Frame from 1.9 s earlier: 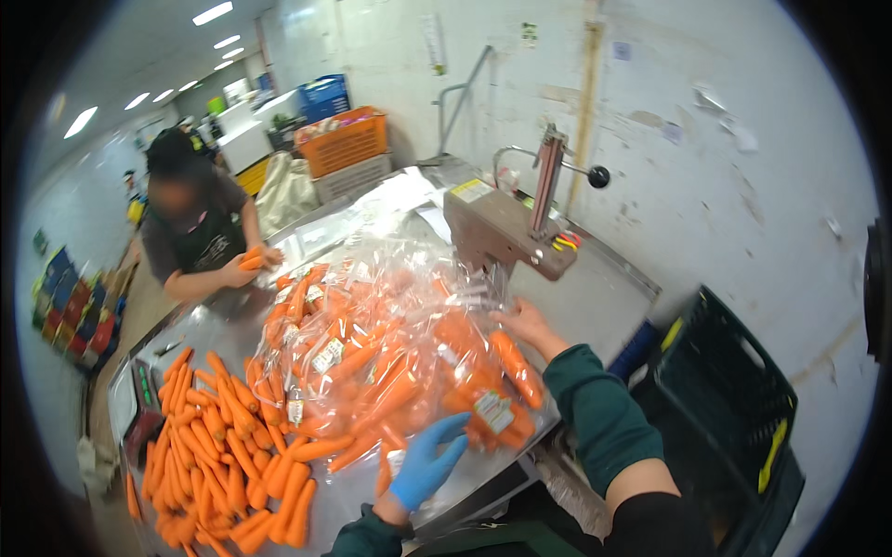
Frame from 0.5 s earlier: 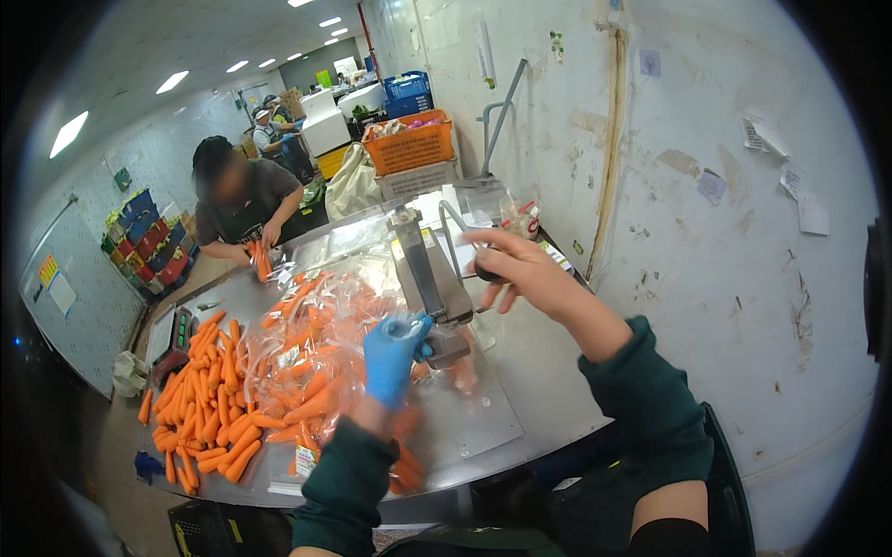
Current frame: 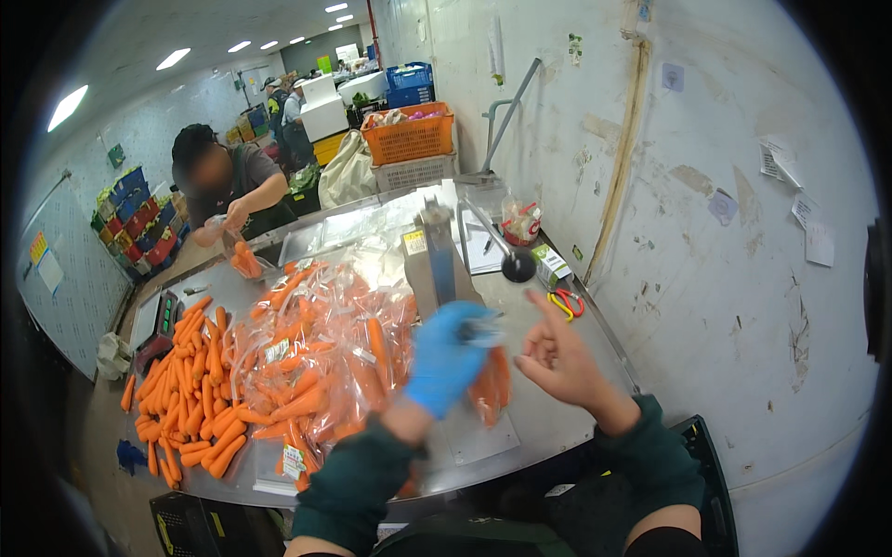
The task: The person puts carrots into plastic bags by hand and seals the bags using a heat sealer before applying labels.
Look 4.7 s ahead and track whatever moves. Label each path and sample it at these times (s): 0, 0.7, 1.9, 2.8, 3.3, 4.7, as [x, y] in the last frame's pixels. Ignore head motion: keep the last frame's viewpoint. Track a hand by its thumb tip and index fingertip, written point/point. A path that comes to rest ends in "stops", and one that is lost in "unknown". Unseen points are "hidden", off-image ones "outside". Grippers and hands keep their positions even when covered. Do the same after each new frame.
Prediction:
sealer lever with black knob: [519, 266] [519, 266] [519, 266] [504, 434] [515, 247] [503, 416]
clear bag of carrots: [489, 383] [565, 350] hidden [546, 345] stops
clear bag of carrots: hidden hidden [493, 430] [443, 374] [548, 376] [530, 400]
left hand: [496, 334]/[489, 310] [459, 374]/[460, 354] [451, 370]/[456, 358] [403, 312]/[401, 309] [341, 357]/[311, 331] [407, 327]/[405, 329]
right hand: [519, 364]/[520, 348] [568, 365]/[569, 357] [503, 347]/[510, 348] [486, 444]/[488, 438] [596, 324]/[597, 320] [496, 411]/[496, 409]

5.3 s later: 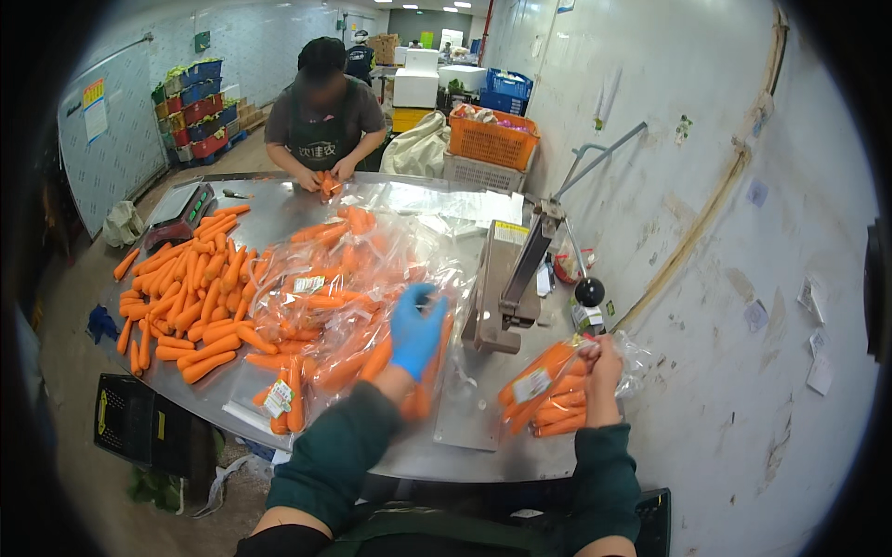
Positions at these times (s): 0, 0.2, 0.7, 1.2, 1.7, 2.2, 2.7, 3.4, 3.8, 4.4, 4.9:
sealer lever with black knob: [590, 291] [590, 291] [590, 291] [590, 291] [560, 314] [589, 292] [589, 292] [589, 292] [589, 292] [531, 449] [593, 292]
clear bag of carrots: [538, 382] [560, 362] stops
clear bag of carrots: [429, 369] [427, 365] [448, 421] [510, 402] [456, 362] [498, 366] [578, 381] [594, 385] stops
clear bag of carrots: hidden hidden hidden hidden hidden [385, 357] [396, 367] [492, 457] [553, 383] [510, 386] [559, 432]
left hand: [449, 303]/[434, 287] [446, 312]/[417, 284] [456, 391]/[468, 370] [550, 354]/[560, 319] [447, 305]/[452, 301] [584, 375]/[581, 355] [402, 325]/[395, 317] [438, 366]/[455, 344] [554, 337]/[555, 323] [504, 311]/[502, 305] [456, 356]/[442, 331]
right hand: [603, 337]/[596, 336] [601, 339]/[607, 332] [476, 423]/[483, 376] [548, 340]/[547, 343] [550, 306]/[540, 318] [559, 348]/[573, 334] [545, 363]/[554, 345] [510, 383]/[510, 361] [562, 334]/[565, 315] [514, 443]/[514, 440] [610, 407]/[603, 402]

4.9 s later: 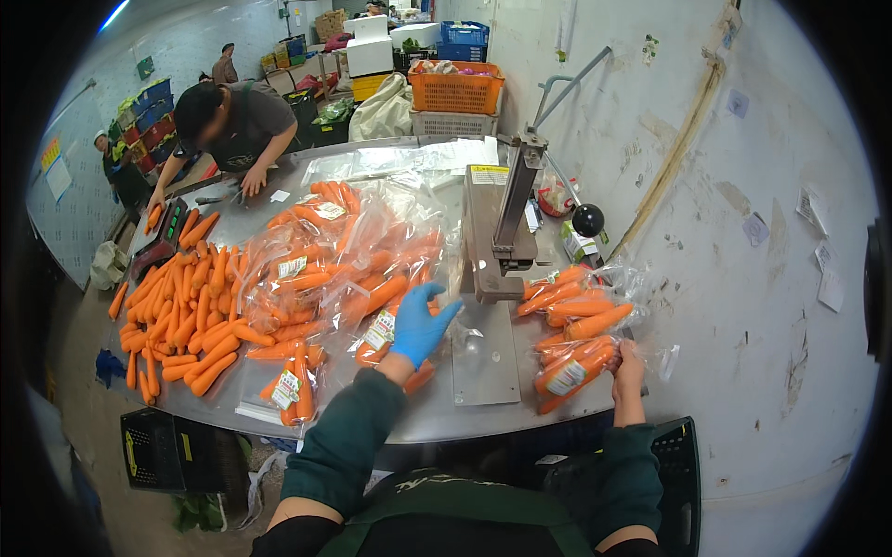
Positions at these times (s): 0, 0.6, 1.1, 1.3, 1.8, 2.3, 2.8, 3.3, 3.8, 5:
sealer lever with black knob: [588, 220] [588, 220] [588, 220] [588, 220] [567, 233] [599, 221] stops
clear bag of carrots: [574, 373] [582, 394] stops
clear bag of carrots: [379, 334] [395, 340] [513, 377] [561, 337] [469, 317] [490, 316] [566, 283] [569, 279] hidden hidden
clear bag of carrots: hidden hidden hidden hidden hidden [428, 338] [429, 336] [496, 372] [537, 294] [573, 290]
left hand: [457, 307]/[439, 285] [440, 327]/[442, 323] [486, 302]/[486, 254] [543, 307]/[551, 266] [457, 258]/[457, 251] [581, 291]/[581, 279] [457, 303]/[440, 277] [495, 314]/[507, 298] [520, 254]/[515, 235] [385, 308]/[347, 273]
right hand: [623, 342]/[616, 337] [517, 373]/[523, 347] [531, 327]/[530, 326] [566, 292]/[563, 290] [557, 229]/[544, 222] [549, 297]/[548, 287] [611, 265]/[606, 264] [503, 349]/[501, 321] [576, 237]/[564, 225] [605, 260]/[609, 252]

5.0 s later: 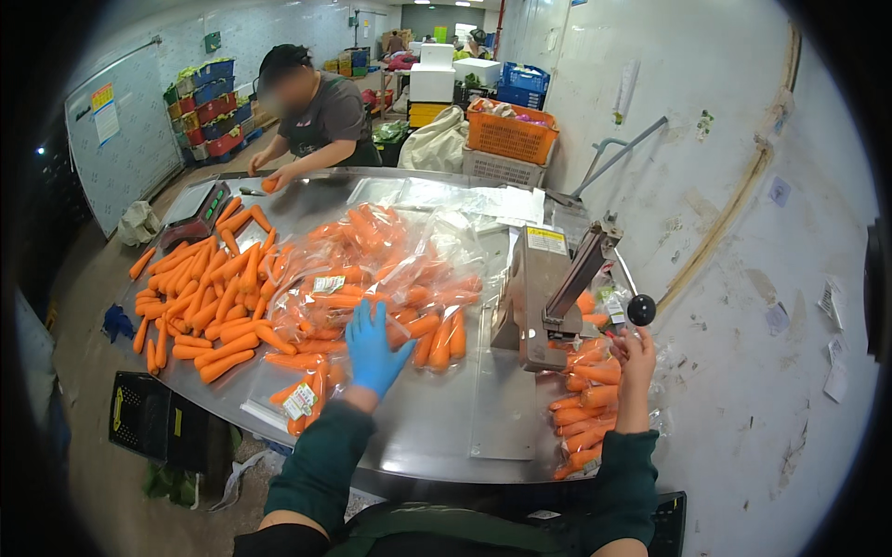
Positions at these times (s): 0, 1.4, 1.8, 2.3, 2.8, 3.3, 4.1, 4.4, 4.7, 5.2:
sealer lever with black knob: [641, 309] [641, 321] [627, 396] [600, 304] [600, 304] [600, 304] [589, 305] [505, 474] [593, 303] [593, 303]
clear bag of carrots: [302, 398] [523, 379] [558, 397] [594, 345] hidden hidden hidden hidden hidden hidden
clear bag of carrots: hidden hidden hidden [332, 290] [323, 289] [293, 310] [503, 367] [489, 370] [489, 379] [582, 358]
left hand: [411, 343]/[380, 302] [520, 320]/[515, 319] [577, 330]/[566, 331] [552, 363]/[571, 348] [375, 315]/[370, 293] [351, 332]/[362, 317] [481, 305]/[479, 298] [494, 317]/[492, 312] [566, 384]/[581, 364] [289, 331]/[277, 316]
right hand: [630, 332]/[635, 324] [622, 292]/[605, 301] [571, 408]/[582, 388] [635, 326]/[636, 322] [540, 391]/[544, 375] [397, 401]/[417, 354] [580, 304]/[575, 287] [486, 472]/[488, 467] [528, 368]/[532, 357] [626, 354]/[629, 344]

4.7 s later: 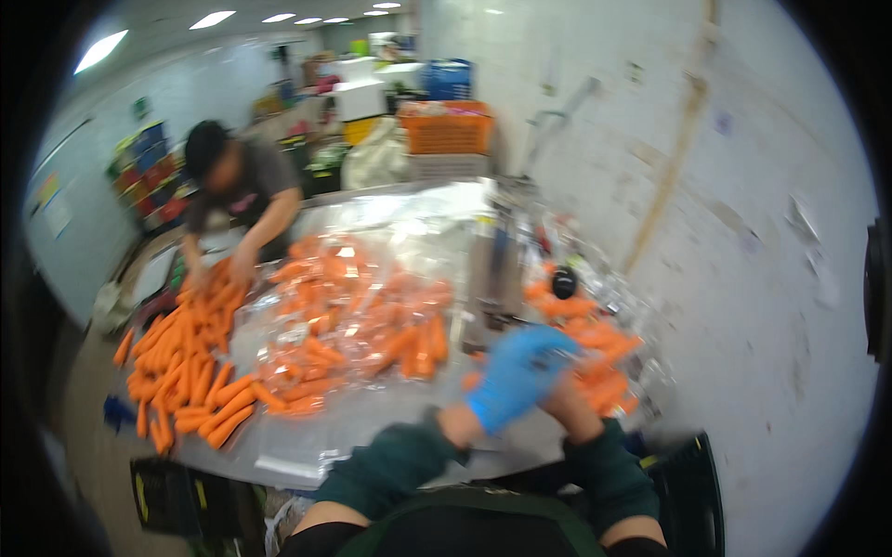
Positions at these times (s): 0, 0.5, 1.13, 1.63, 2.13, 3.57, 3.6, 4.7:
sealer lever with black knob: [563, 283] [563, 283] [563, 283] [577, 287] [567, 395] [576, 287] stops
clear bag of carrots: [488, 379] [575, 336] [617, 341] hidden hidden hidden hidden hidden
clear bag of carrots: [295, 402] [306, 402] [538, 422] [566, 361] [516, 355] hidden hidden hidden
clear bag of carrots: hidden hidden hidden hidden hidden [550, 377] [550, 373] [568, 362]
left hand: [562, 367]/[573, 344] [286, 375]/[271, 363] [482, 390]/[495, 369] [480, 303]/[475, 292] [512, 310]/[506, 300] [541, 334]/[550, 313] [541, 327]/[547, 308] [389, 321]/[357, 299]
right hand: [523, 359]/[525, 347] [616, 322]/[617, 312] [527, 414]/[515, 403] [576, 289]/[559, 276] [536, 423]/[540, 397] [561, 331]/[560, 318] [561, 326]/[558, 310] [647, 307]/[650, 302]

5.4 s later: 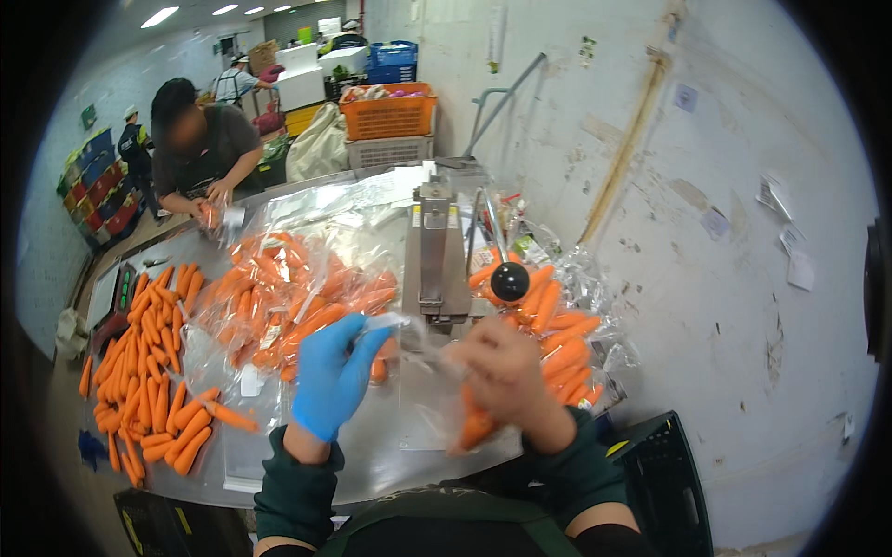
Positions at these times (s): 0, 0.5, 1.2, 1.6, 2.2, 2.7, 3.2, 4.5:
clear bag of carrots: [477, 415] [498, 362] [460, 353] [493, 356] [476, 346] hidden hidden hidden
clear bag of carrots: hidden hidden [279, 346] [296, 334] [434, 449] [531, 354] [519, 392] [524, 406]
left hand: [379, 337]/[384, 323] [427, 303]/[420, 289] [532, 350]/[530, 308] [288, 319]/[286, 300] [429, 379]/[443, 347] [506, 288]/[523, 276] [497, 419]/[493, 346] [514, 353]/[521, 332]
right hand: [446, 368]/[454, 350] [516, 265]/[500, 248] [525, 328]/[525, 307] [571, 294]/[586, 274] [443, 458]/[444, 382] [517, 359]/[519, 331] [540, 354]/[527, 354] [536, 341]/[534, 340]

